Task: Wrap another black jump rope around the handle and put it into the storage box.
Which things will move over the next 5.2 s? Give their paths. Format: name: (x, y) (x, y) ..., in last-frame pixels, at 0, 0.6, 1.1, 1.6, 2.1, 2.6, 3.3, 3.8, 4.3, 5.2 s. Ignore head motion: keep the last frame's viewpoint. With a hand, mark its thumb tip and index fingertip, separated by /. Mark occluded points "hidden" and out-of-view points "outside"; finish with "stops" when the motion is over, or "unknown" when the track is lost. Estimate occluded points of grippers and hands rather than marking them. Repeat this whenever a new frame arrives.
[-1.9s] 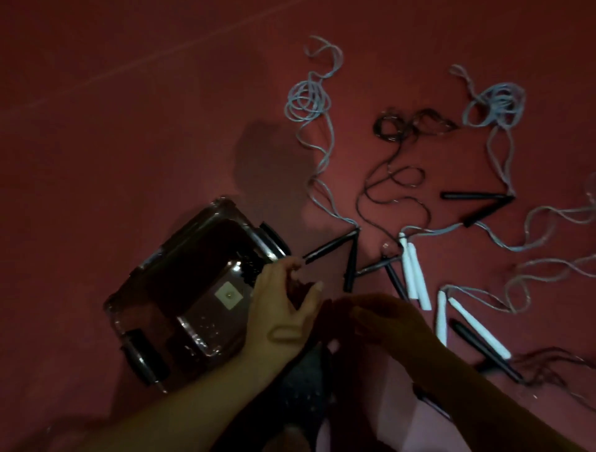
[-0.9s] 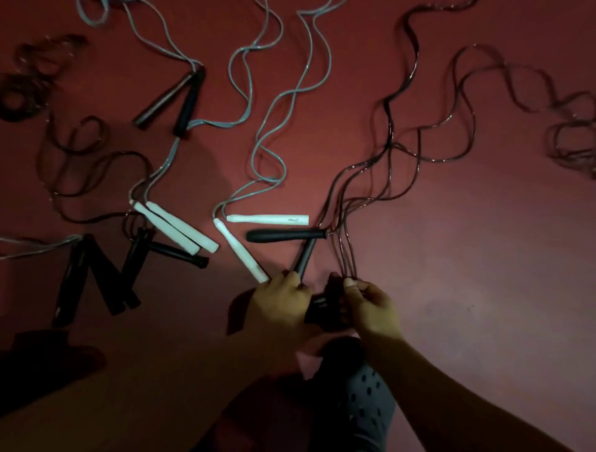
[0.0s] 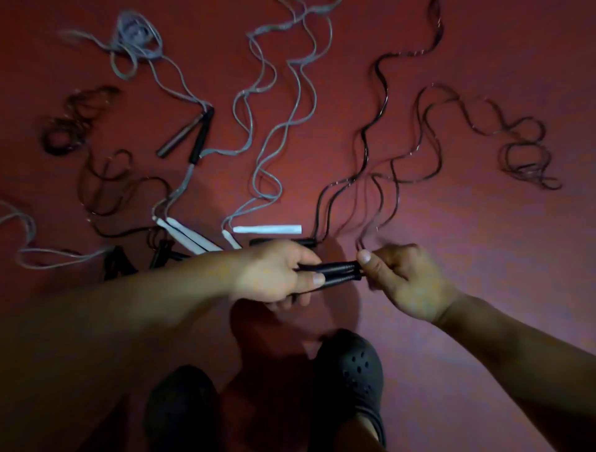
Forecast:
black jump rope: (326, 273) (272, 141) (282, 129) (328, 98) (224, 101) (63, 43) (242, 169) (296, 187) (233, 77) (232, 204)

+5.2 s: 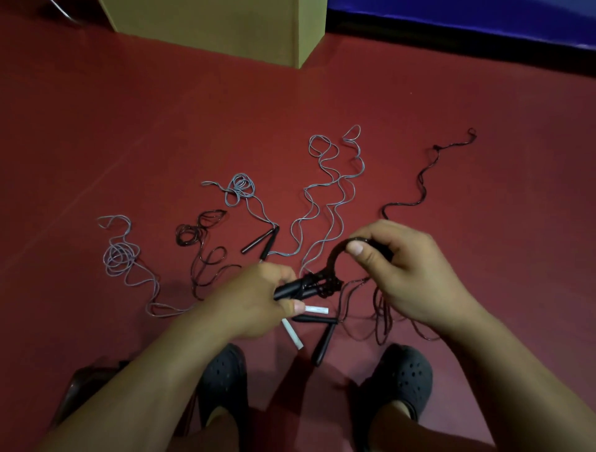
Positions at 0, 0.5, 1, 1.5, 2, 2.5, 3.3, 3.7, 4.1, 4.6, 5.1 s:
black jump rope: (307, 286) (350, 306) (309, 237) (289, 226) (284, 232) (323, 296) (343, 266) (309, 220) (280, 214) (280, 228) (298, 261)
left hand: (301, 305)/(291, 301) (350, 331)/(347, 318) (313, 252)/(319, 246) (291, 241)/(297, 238) (286, 247)/(287, 241) (319, 312)/(317, 312) (336, 292)/(344, 285) (310, 245)/(319, 233) (279, 234)/(286, 227) (277, 244)/(275, 245) (292, 279)/(286, 283)
right hand: (351, 243)/(346, 252) (358, 240)/(371, 237) (339, 247)/(348, 269) (341, 255)/(365, 273) (327, 264)/(358, 280) (342, 251)/(338, 243) (347, 249)/(347, 253) (324, 253)/(319, 254) (317, 268)/(324, 275) (315, 278)/(335, 283) (319, 255)/(319, 257)

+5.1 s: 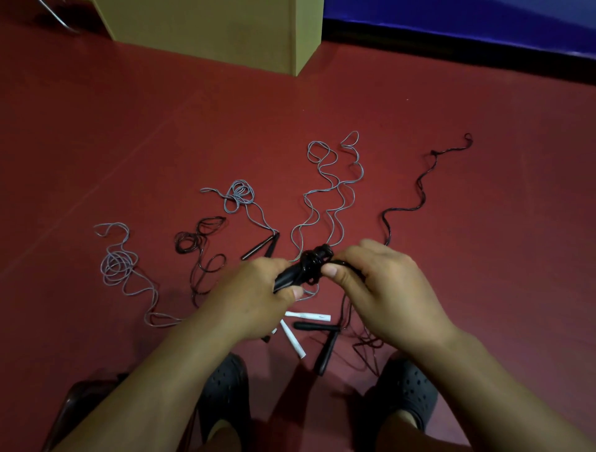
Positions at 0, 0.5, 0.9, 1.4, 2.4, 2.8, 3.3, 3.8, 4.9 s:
black jump rope: (304, 269) (339, 305) (358, 282) (309, 227) (276, 234) (303, 261) (306, 282) (340, 302) (310, 215)
left hand: (298, 287)/(292, 291) (329, 325)/(316, 324) (343, 309)/(345, 312) (309, 249)/(312, 260) (275, 248)/(275, 260) (301, 277)/(297, 284) (308, 296)/(295, 305) (325, 323)/(315, 326) (310, 237)/(313, 249)
right hand: (327, 263)/(326, 265) (337, 256)/(348, 254) (350, 246)/(362, 259) (335, 244)/(329, 256) (308, 269)/(324, 285) (329, 255)/(329, 272) (308, 257)/(316, 280) (333, 259)/(339, 249) (328, 256)/(326, 267)

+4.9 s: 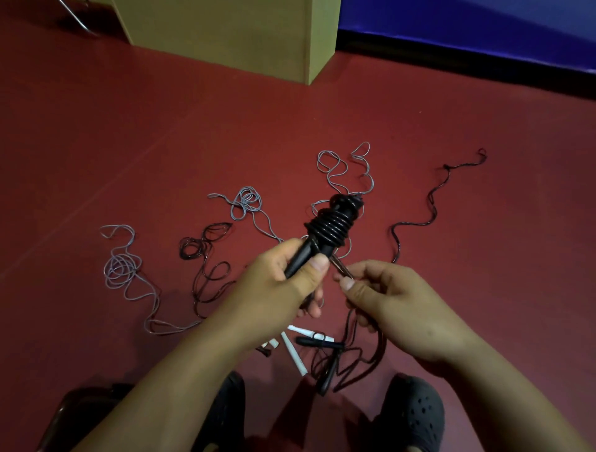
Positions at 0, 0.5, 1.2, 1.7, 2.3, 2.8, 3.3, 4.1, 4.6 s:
black jump rope: (322, 236) (310, 238) (317, 280) (325, 311) (380, 345) (327, 238) (307, 237) (311, 256) (340, 324)
left hand: (322, 260)/(324, 274) (307, 260)/(305, 262) (311, 299)/(299, 309) (322, 329)/(303, 333) (358, 367)/(338, 376) (332, 258)/(339, 274) (303, 256)/(300, 275) (303, 276)/(289, 292) (325, 343)/(303, 344)
right hand: (340, 280)/(337, 292) (327, 290)/(347, 312) (329, 299)/(329, 297) (331, 298)/(332, 294) (355, 275)/(355, 275) (344, 261)/(338, 291) (332, 281)/(338, 300) (325, 281)/(333, 306) (333, 287)/(336, 287)

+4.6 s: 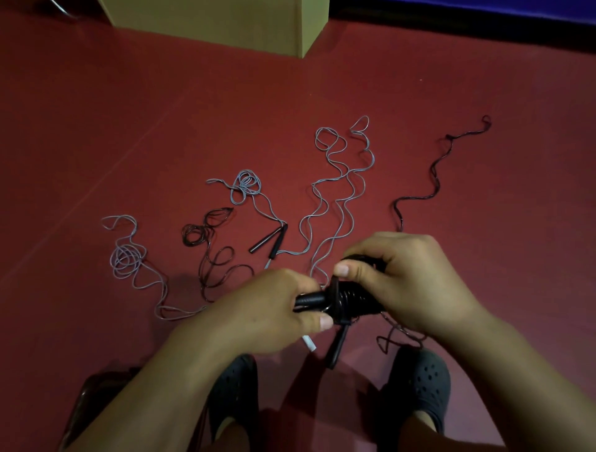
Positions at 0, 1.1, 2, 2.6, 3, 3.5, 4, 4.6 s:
black jump rope: (345, 299) (342, 225) (305, 233) (297, 233) (322, 265) (354, 298) (396, 312) (347, 221)
left hand: (330, 319)/(309, 321) (329, 256)/(338, 264) (302, 249)/(298, 265) (293, 247)/(279, 262) (315, 277)/(302, 290) (335, 308)/(322, 314) (347, 306)/(338, 323) (322, 230)/(334, 255)
right hand: (335, 263)/(338, 264) (337, 269)/(325, 264) (328, 291)/(355, 300) (332, 282)/(351, 291) (340, 253)/(340, 266) (340, 262)/(342, 264) (380, 264)/(372, 258) (332, 260)/(326, 271)

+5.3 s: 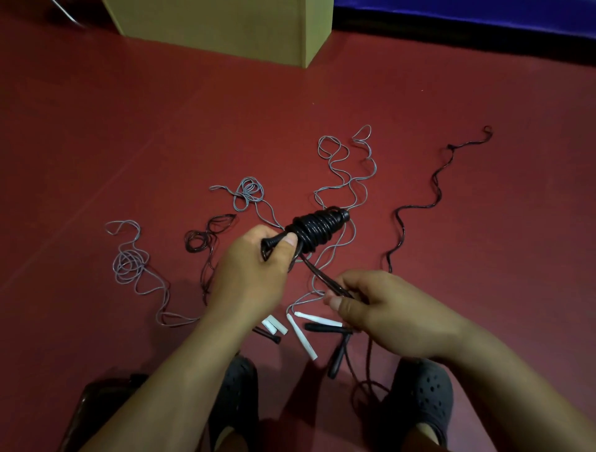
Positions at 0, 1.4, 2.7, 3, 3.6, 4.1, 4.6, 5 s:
black jump rope: (310, 231) (408, 324) (332, 242) (324, 239) (311, 257) (352, 295) (379, 325) (383, 289)
left hand: (292, 230)/(288, 250) (357, 300)/(359, 310) (304, 236)/(312, 260) (298, 228)/(297, 253) (296, 245)/(280, 266) (330, 284)/(322, 294) (344, 290)/(339, 312) (338, 263)/(328, 283)
right hand: (328, 296)/(338, 309) (377, 267)/(366, 278) (313, 302)/(309, 298) (314, 282)/(331, 308) (339, 265)/(334, 267) (347, 261)/(350, 267) (350, 278)/(356, 282) (340, 275)/(352, 261)

